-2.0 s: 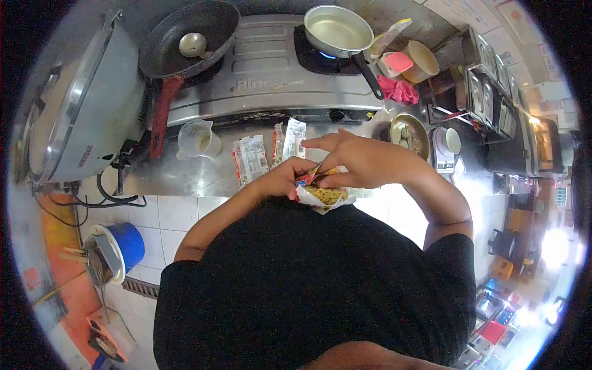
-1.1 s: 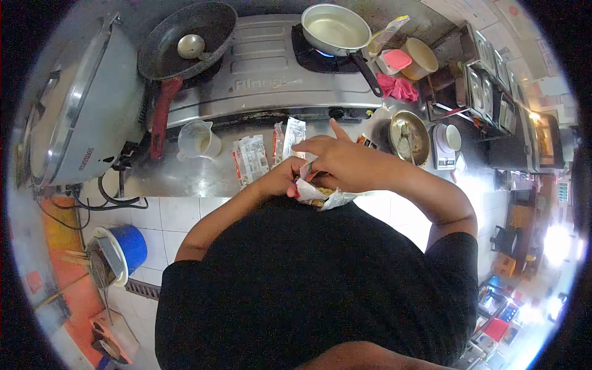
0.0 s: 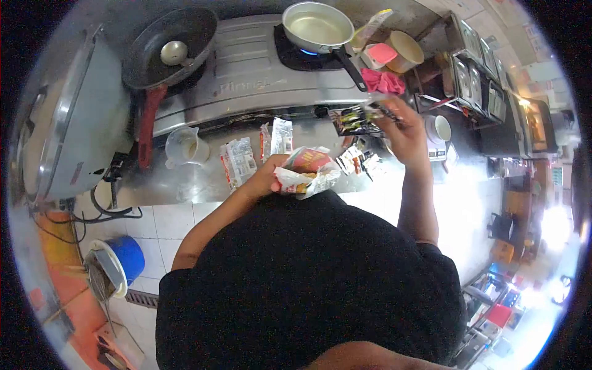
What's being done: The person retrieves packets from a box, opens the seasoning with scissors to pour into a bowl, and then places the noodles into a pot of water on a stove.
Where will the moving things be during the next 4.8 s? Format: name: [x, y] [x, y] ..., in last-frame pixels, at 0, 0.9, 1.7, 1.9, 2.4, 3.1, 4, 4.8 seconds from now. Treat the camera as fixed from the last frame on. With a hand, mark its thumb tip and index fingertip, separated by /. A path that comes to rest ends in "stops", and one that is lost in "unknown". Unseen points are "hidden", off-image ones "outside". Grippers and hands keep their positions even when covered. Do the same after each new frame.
white and red instant noodle packet: [307, 173] [318, 146] [328, 157] stops
bunch of clear sauce and oil sachets: [384, 113] [356, 147] [358, 149] [359, 150] [360, 151] [376, 138] [352, 133] [351, 150]
foil seasoning powder sachet: [352, 120] [369, 144] stops
left hand: [274, 187]/[311, 165] [318, 148]/[310, 129] [351, 137]/[345, 135] [352, 136]/[344, 136] [344, 148]/[338, 143] [356, 128]/[356, 127] [342, 133]/[342, 128] [343, 140]/[344, 140]
right hand: [378, 122]/[372, 111] [366, 129]/[360, 118] [359, 156]/[357, 151] [362, 159]/[359, 153] [362, 160]/[359, 154] [374, 137]/[370, 124] [356, 131]/[354, 127] [354, 141]/[352, 142]

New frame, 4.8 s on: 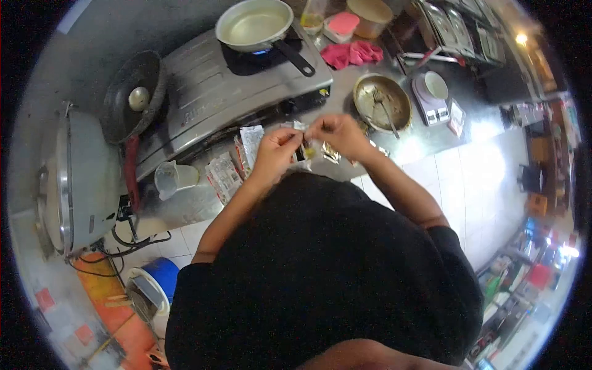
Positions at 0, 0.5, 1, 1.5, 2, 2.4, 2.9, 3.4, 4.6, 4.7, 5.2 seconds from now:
bunch of clear sauce and oil sachets: [302, 148] [297, 138] [295, 141] [299, 145] [298, 148] [304, 155] [302, 146] [311, 152] [300, 125] [297, 126] [311, 131]
clear sauce and oil sachet: [351, 153] [351, 153] [351, 153] [305, 141] [304, 146] [308, 153] [307, 146] [315, 150] [341, 152] stops
left hand: [301, 136]/[304, 135] [292, 130]/[292, 130] [289, 133]/[289, 130] [291, 130]/[295, 127] [287, 128]/[291, 129] [296, 132]/[299, 126] [300, 139]/[299, 132] [309, 137]/[313, 134] [286, 123]/[296, 119] [287, 123]/[296, 120] [300, 124]/[306, 124]
right hand: [309, 134]/[310, 135] [361, 152]/[364, 138] [358, 137]/[359, 126] [317, 139]/[324, 139] [308, 138]/[311, 131] [311, 135]/[311, 135] [313, 131]/[313, 126] [319, 135]/[321, 136] [342, 133]/[342, 131] [341, 145]/[341, 141] [339, 130]/[340, 129]

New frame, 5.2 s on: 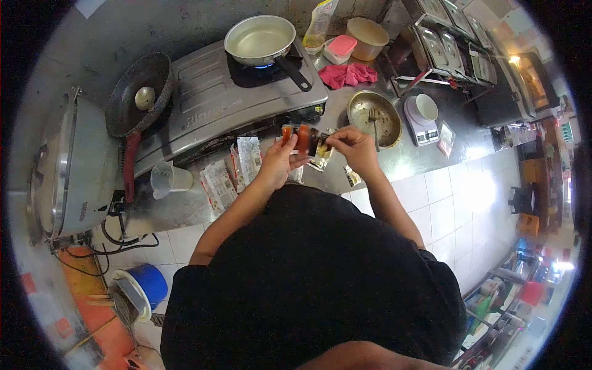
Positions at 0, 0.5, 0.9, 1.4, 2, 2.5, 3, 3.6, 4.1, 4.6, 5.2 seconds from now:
bunch of clear sauce and oil sachets: [303, 141] [313, 156] [305, 153] [287, 172] [265, 144] [268, 138] [269, 133] [258, 146] [325, 131] [376, 123] [391, 121]
black-handled scissors: [316, 137] [316, 137] [316, 137] [316, 137] [316, 137] [316, 137] [305, 142] [323, 135] [424, 109] [419, 147] [421, 157]
left hand: [294, 136]/[300, 136] [308, 149]/[311, 145] [301, 144]/[304, 142] [283, 158]/[301, 170] [259, 141]/[267, 138] [262, 135]/[274, 133] [262, 131]/[273, 128] [248, 143]/[265, 137] [316, 127]/[329, 123] [369, 124]/[379, 119] [386, 120]/[392, 116]
right hand: [330, 143]/[332, 142] [323, 153]/[325, 152] [319, 150]/[320, 140] [305, 174]/[305, 170] [314, 174]/[316, 160] [309, 141]/[311, 134] [304, 141]/[305, 128] [318, 138]/[316, 115] [422, 123]/[427, 104] [417, 151]/[421, 145] [420, 165]/[422, 155]

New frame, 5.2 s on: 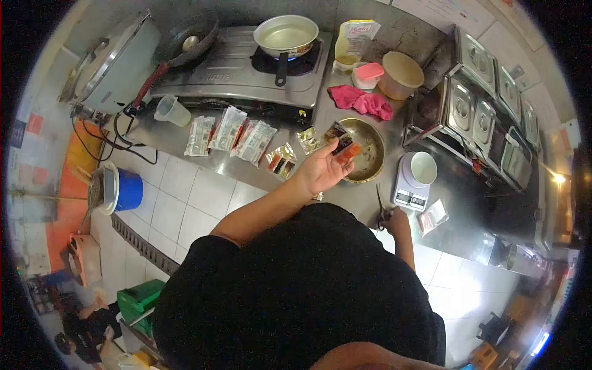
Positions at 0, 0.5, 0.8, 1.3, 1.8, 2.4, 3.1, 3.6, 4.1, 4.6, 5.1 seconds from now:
bunch of clear sauce and oil sachets: [340, 143] [333, 126] [345, 125] [355, 132] [361, 137] [351, 137] [350, 142] [355, 142] [360, 147] [378, 150] [387, 153]
black-handled scissors: [382, 211] [403, 196] [387, 180] [402, 146] [401, 135] [395, 168] [387, 170] [391, 170] [393, 168] [414, 165] [417, 163]
left hand: [333, 139]/[343, 139] [325, 123]/[338, 124] [338, 120]/[350, 122] [348, 128]/[359, 130] [354, 136]/[363, 133] [350, 132]/[355, 130] [351, 135]/[356, 134] [352, 137]/[359, 133] [355, 143]/[364, 138] [356, 132]/[360, 124] [366, 134]/[369, 129]
right hand: [381, 221]/[391, 213] [394, 207]/[399, 191] [384, 197]/[385, 181] [380, 161]/[392, 143] [379, 146]/[388, 132] [378, 177]/[391, 157] [377, 191]/[387, 171] [382, 189]/[393, 173] [387, 191]/[399, 174] [412, 192]/[422, 170] [415, 192]/[426, 165]

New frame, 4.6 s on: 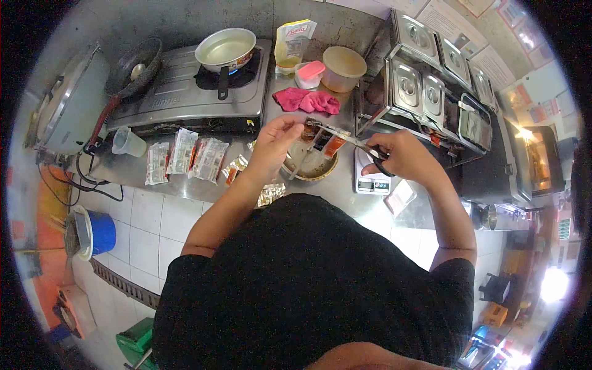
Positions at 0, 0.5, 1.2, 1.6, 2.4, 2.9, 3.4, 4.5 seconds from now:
bunch of clear sauce and oil sachets: [324, 141] [332, 142] [337, 147] [342, 150] [373, 164] [315, 152] [313, 145] [300, 135]
black-handled scissors: [363, 147] [364, 144] [365, 143] [364, 142] [386, 155] [352, 193] [341, 199] [341, 199]
left hand: [299, 128]/[302, 120] [307, 127]/[310, 122] [312, 132]/[314, 127] [317, 134]/[319, 130] [357, 147]/[360, 144] [304, 145]/[307, 144] [298, 138]/[302, 139] [300, 135]/[303, 132]
right hand: [366, 174]/[373, 151] [368, 173]/[374, 145] [371, 173]/[375, 142] [370, 171]/[373, 142] [389, 182]/[394, 157] [353, 203]/[359, 193] [323, 146]/[318, 150] [307, 140]/[303, 136]

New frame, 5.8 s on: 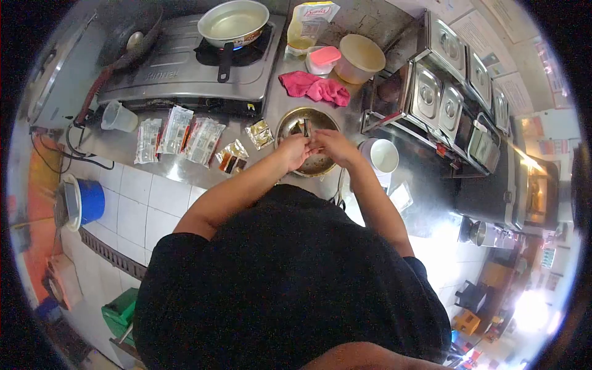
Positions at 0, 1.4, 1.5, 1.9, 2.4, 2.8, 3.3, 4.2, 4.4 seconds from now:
bunch of clear sauce and oil sachets: [305, 130] [297, 123] [298, 124] [295, 124] [296, 125] [298, 126] [297, 125] [298, 131] [300, 131]
left hand: [308, 138]/[315, 135] [290, 127]/[290, 124] [291, 131]/[290, 128] [287, 132]/[286, 131] [290, 132]/[287, 132] [291, 133]/[289, 134] stops
right hand: [315, 132]/[311, 135] [335, 159]/[336, 155] [327, 153]/[327, 149] [322, 147]/[321, 145] [321, 146]/[320, 143] [324, 148]/[324, 145] [322, 149]/[323, 148] [334, 151]/[339, 149] [334, 151]/[337, 149]

